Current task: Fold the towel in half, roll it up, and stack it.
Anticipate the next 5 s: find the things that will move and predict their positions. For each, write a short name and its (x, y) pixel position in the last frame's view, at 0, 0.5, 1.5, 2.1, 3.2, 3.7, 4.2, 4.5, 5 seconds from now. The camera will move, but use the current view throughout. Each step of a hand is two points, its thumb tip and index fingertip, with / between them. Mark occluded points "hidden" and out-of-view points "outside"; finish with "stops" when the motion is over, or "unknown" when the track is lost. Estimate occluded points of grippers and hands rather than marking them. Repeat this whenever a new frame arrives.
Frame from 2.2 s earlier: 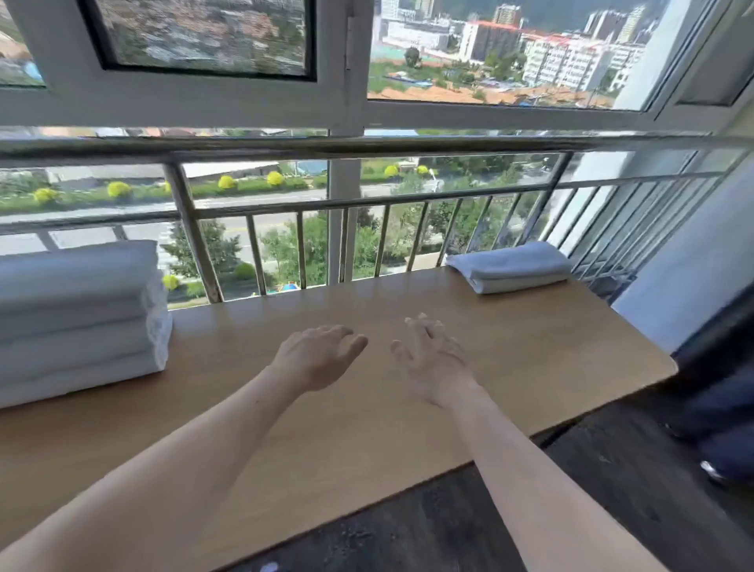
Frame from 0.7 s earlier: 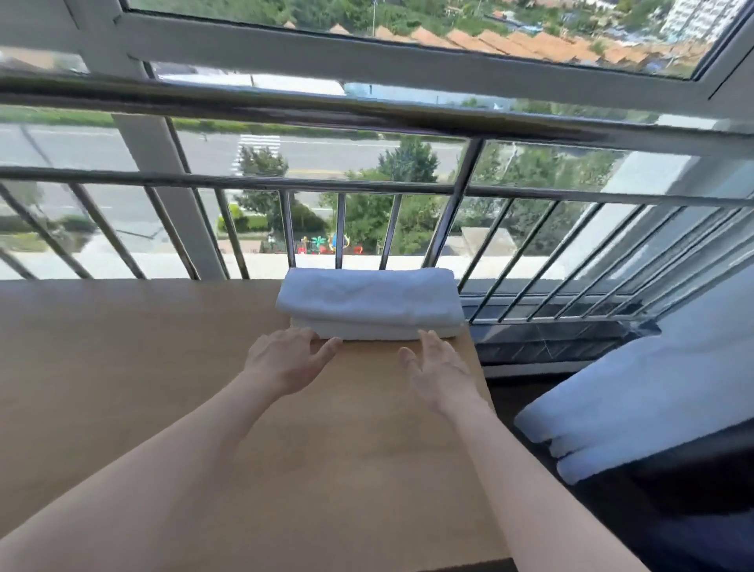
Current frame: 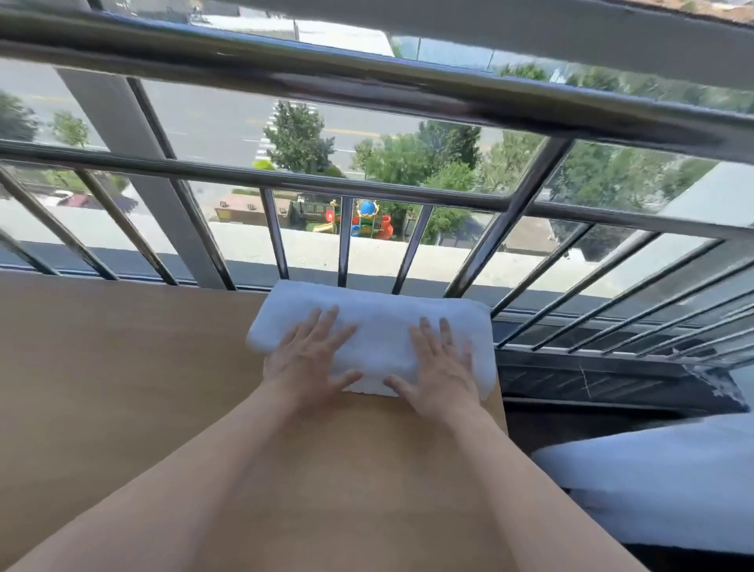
smooth white folded towel: (372, 334) (375, 327) (369, 403) outside outside outside outside outside outside
left hand: (360, 369)/(354, 319) (368, 353)/(360, 323) (333, 408)/(308, 385) outside outside outside unknown
right hand: (388, 370)/(414, 321) (395, 344)/(400, 313) (396, 410)/(427, 383) outside outside outside outside outside outside

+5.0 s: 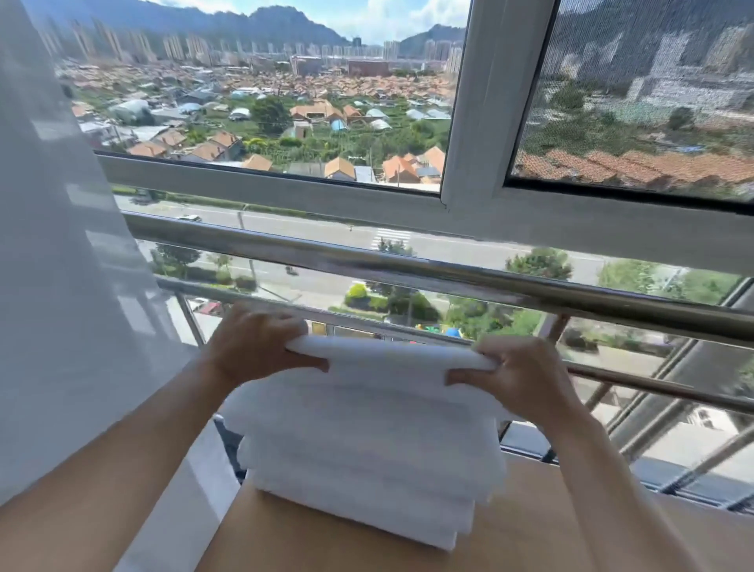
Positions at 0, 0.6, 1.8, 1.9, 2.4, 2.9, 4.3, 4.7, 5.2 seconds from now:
smooth white folded towel: (379, 380) (365, 409) (379, 379) (381, 369) (379, 385) (372, 384) (367, 401) stops
left hand: (328, 361)/(289, 343) (297, 373)/(267, 368) (268, 335)/(234, 346) (270, 328)/(237, 340) (276, 332)/(278, 348) (257, 366)/(272, 343) (369, 378)/(371, 356) (330, 371)/(331, 346) (381, 397)/(365, 366)
right hand: (445, 379)/(495, 375) (450, 397)/(472, 437) (504, 389)/(509, 389) (504, 379)/(511, 379) (489, 405)/(498, 395) (485, 407)/(488, 396) (404, 380)/(409, 353) (424, 391)/(435, 372) (470, 416)/(480, 389)

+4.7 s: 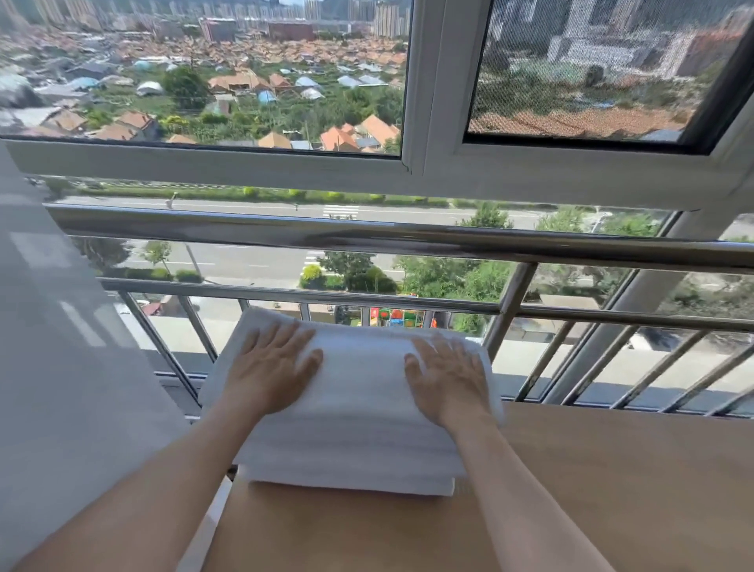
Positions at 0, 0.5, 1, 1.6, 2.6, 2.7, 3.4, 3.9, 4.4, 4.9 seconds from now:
left hand: (314, 350)/(309, 325) (371, 367)/(349, 339) (584, 512)/(555, 439) outside outside outside outside outside outside outside
right hand: (412, 354)/(417, 335) (459, 370)/(464, 344) (625, 501)/(631, 441) outside outside outside outside outside outside outside

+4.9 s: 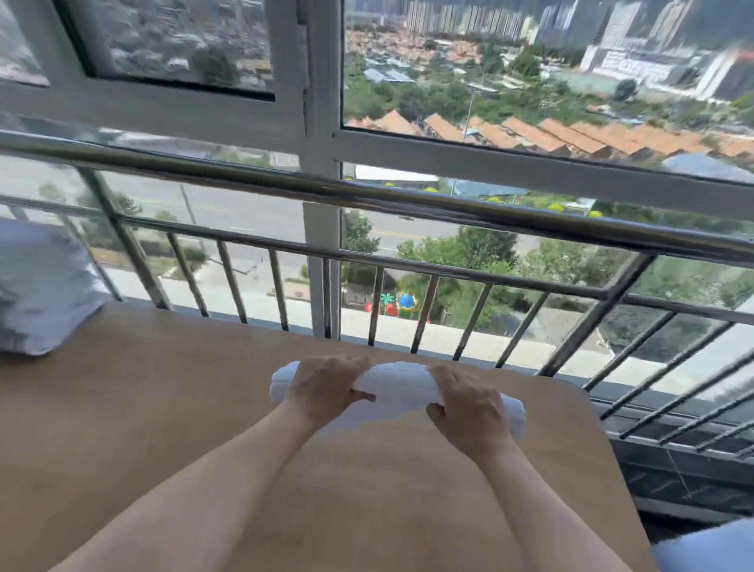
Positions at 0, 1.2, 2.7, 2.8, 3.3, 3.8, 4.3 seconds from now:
white folded towel with grid texture: (396, 389) outside outside outside outside outside outside
left hand: (376, 391)/(373, 361) outside outside outside outside outside outside
right hand: (437, 411)/(433, 380) outside outside outside outside outside outside

